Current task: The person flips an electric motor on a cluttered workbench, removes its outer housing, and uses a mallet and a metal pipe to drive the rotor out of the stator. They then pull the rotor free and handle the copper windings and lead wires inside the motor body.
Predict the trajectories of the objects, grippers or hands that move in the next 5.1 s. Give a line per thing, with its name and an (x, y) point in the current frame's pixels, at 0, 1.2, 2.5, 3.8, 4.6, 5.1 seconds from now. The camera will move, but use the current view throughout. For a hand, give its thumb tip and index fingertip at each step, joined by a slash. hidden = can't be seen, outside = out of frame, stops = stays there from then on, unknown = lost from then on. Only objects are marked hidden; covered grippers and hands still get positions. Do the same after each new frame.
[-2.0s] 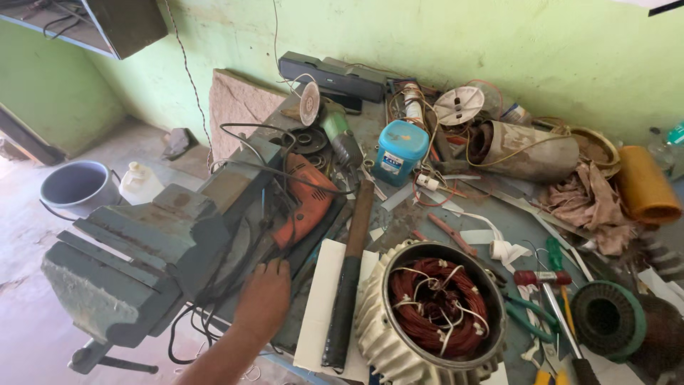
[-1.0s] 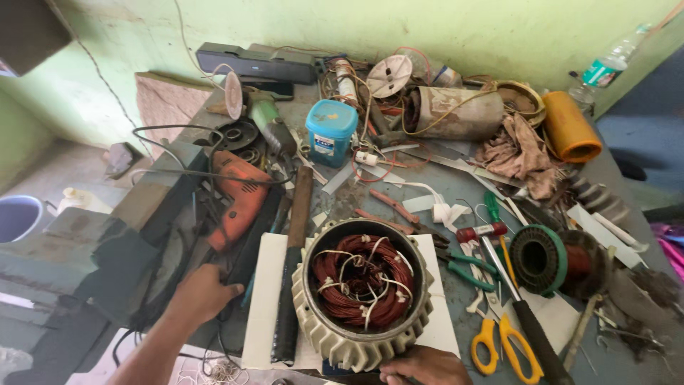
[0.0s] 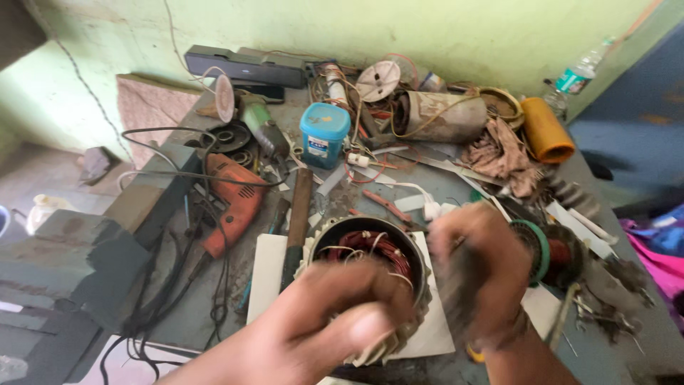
finned motor housing with copper windings: (366, 273) (366, 273) (366, 273) (366, 273) (374, 293) (427, 325)
flat metal bar wrapped in black tape: (462, 287) (613, 231) (488, 183) (485, 215) (495, 251) (481, 214)
left hand: (374, 342)/(386, 316) outside/(564, 377) (364, 275)/(373, 265) (394, 312)/(398, 291) (378, 232)/(385, 210) (545, 238)/(540, 189)
right hand: (443, 229)/(446, 225) outside/(675, 216) (463, 174)/(462, 204) (449, 211)/(457, 233) (430, 274)/(442, 277) (442, 298)/(447, 263)

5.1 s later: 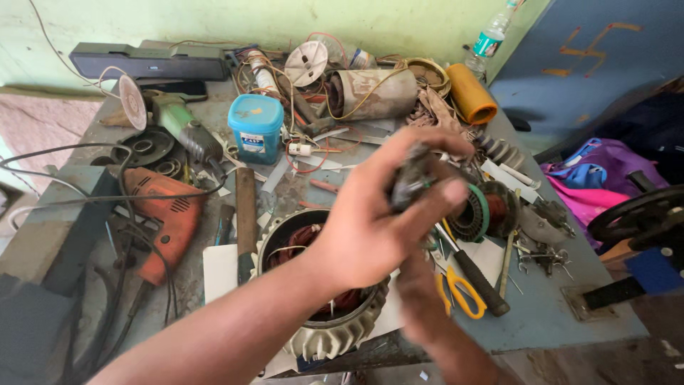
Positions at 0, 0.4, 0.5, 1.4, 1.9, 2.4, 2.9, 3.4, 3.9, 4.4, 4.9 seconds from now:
flat metal bar wrapped in black tape: (407, 187) (405, 169) (420, 157) (570, 182) (448, 253) (482, 142) (435, 126) (399, 130) (338, 121) (362, 106) (347, 113)
red-tipped mallet with steel shaft: (457, 250) (444, 235) (454, 223) (549, 384) (512, 379) (520, 348) (460, 348) (479, 305) (452, 271) (482, 196) (439, 240)
left hand: (458, 201)/(449, 157) (451, 170)/(437, 164) (472, 163)/(448, 158) (613, 169)/(592, 161) (584, 142)/(565, 140) (535, 123)/(515, 121) (487, 111)/(463, 115) (437, 99)/(417, 102) (373, 88)/(353, 94) (378, 80)/(355, 79) (365, 86)/(343, 92)
right hand: (390, 270)/(390, 237) (446, 254)/(453, 248) (459, 242)/(467, 234) outside outside (493, 366)/outside (455, 374)/(448, 379) (464, 335)/(465, 342) (436, 296)/(436, 290) (466, 200)/(471, 194) (448, 190)/(450, 181)

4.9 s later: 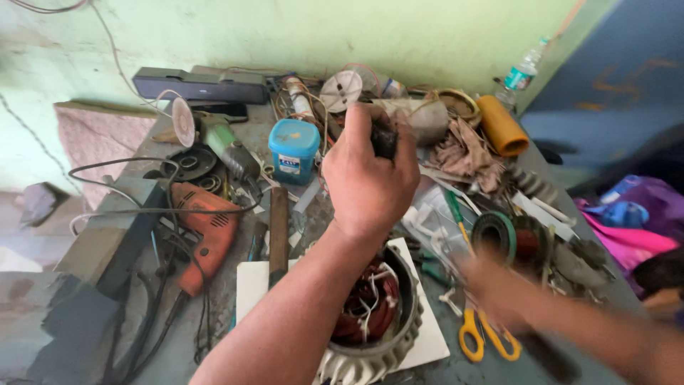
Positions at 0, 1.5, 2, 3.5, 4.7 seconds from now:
finned motor housing with copper windings: (369, 315) (311, 320) (332, 311) (349, 318) (349, 318)
flat metal bar wrapped in black tape: (384, 141) (147, 338) hidden (387, 180) (477, 162)
red-tipped mallet with steel shaft: (462, 267) (339, 234) (420, 274) (464, 370) (605, 265)
left hand: (402, 118)/(382, 122) (205, 335)/(157, 285) (264, 329)/(251, 250) (448, 62)/(430, 85) (531, 137)/(496, 132)
right hand: (472, 218)/(475, 209) (336, 243)/(313, 233) (406, 283)/(391, 279) outside (549, 267)/(549, 266)

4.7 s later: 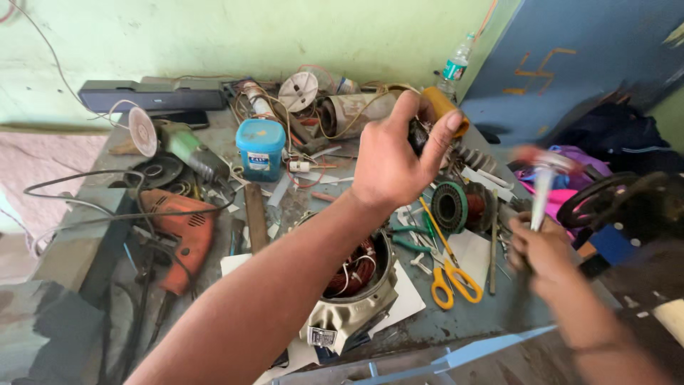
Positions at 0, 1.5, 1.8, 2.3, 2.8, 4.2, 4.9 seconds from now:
finned motor housing with copper windings: (347, 280) (347, 280) (347, 280) (347, 280) (347, 280) (347, 280) (326, 267)
flat metal bar wrapped in black tape: (419, 141) (300, 154) (312, 137) (316, 198) (325, 123) outside (175, 367)
red-tipped mallet with steel shaft: (535, 222) (407, 221) (387, 251) (406, 226) (397, 239) (336, 187) (395, 269)
left hand: (457, 115)/(431, 114) (332, 111)/(307, 137) (346, 91)/(317, 114) (323, 87)/(301, 108) (350, 94)/(325, 112) (25, 132)/(43, 130) (250, 285)/(232, 241)
right hand: (493, 232)/(493, 232) (399, 234)/(399, 228) (385, 215)/(386, 207) (393, 239)/(393, 235) (402, 197)/(404, 192) (324, 194)/(312, 193) (384, 270)/(370, 240)

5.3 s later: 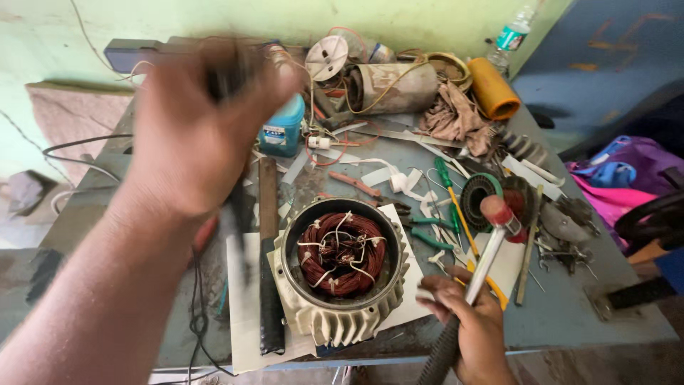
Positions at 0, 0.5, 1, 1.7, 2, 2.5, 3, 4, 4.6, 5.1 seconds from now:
flat metal bar wrapped in black tape: (236, 192) (423, 184) (421, 216) (402, 199) (401, 123) (339, 108) (314, 126) (214, 285) stops
red-tipped mallet with steel shaft: (470, 297) (504, 325) (524, 301) (544, 224) (530, 186) (500, 132) (431, 120) (434, 239) stops
left hand: (288, 102)/(271, 110) (526, 76)/(488, 92) (531, 133)/(496, 128) (487, 96)/(462, 91) (429, 102)/(408, 100) (354, 76)/(338, 87) (324, 83)/(310, 100) (281, 203)/(268, 192) (322, 266)/(330, 251) (278, 295)/(279, 283)
right hand: (448, 293)/(449, 270) (481, 319)/(477, 305) (505, 302)/(505, 296) (496, 233)/(501, 228) (508, 206)/(510, 203) (468, 148)/(467, 145) (409, 144)/(403, 141) (395, 238)/(386, 222) (381, 228)/(378, 207) (373, 200)/(377, 197)

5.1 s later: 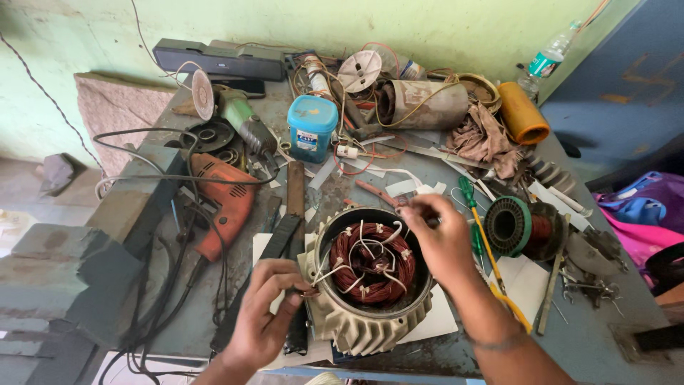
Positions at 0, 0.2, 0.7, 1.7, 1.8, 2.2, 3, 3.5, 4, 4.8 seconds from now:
left hand: (305, 298)/(307, 286) (310, 304)/(307, 286) (365, 264)/(368, 252) (311, 208)/(308, 198) (314, 210)/(311, 199) (385, 273)/(383, 238) (385, 364)/(402, 339) (396, 358)/(392, 332) (377, 338)/(375, 318) (352, 270)/(353, 277)
right hand: (404, 213)/(406, 210) (374, 285)/(381, 259) (453, 286)/(448, 278) (376, 263)/(374, 242) (370, 251)/(368, 234) (450, 218)/(456, 204) (421, 286)/(421, 271) (438, 264)/(431, 258) (438, 274)/(436, 259) (437, 319)/(439, 311)

